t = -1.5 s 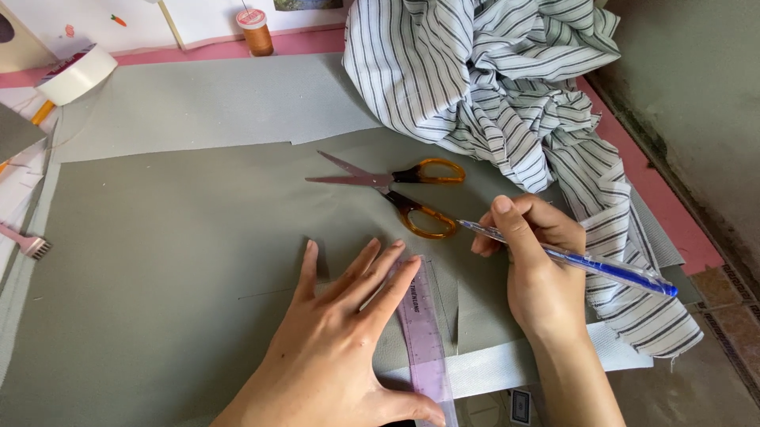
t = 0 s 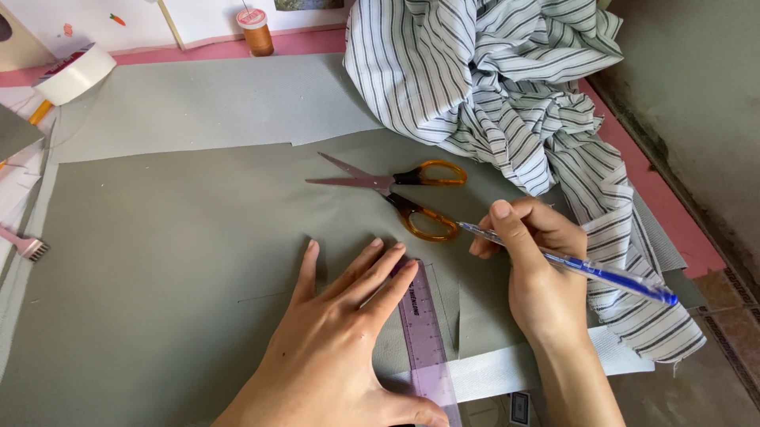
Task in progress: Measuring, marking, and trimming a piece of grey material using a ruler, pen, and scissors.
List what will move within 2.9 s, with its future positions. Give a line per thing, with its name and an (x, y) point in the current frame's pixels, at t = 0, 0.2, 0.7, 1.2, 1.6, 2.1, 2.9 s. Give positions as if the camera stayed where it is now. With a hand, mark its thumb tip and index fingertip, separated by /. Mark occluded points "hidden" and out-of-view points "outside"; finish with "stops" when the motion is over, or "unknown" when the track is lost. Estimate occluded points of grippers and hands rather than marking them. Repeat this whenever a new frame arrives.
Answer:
blue ballpoint pen: (568, 262) (542, 276) (518, 244) (515, 246) stops
right hand: (498, 206)/(487, 237) (441, 249)/(460, 241) (432, 231)/(463, 267) (430, 234)/(461, 270) (430, 233)/(464, 265) stops

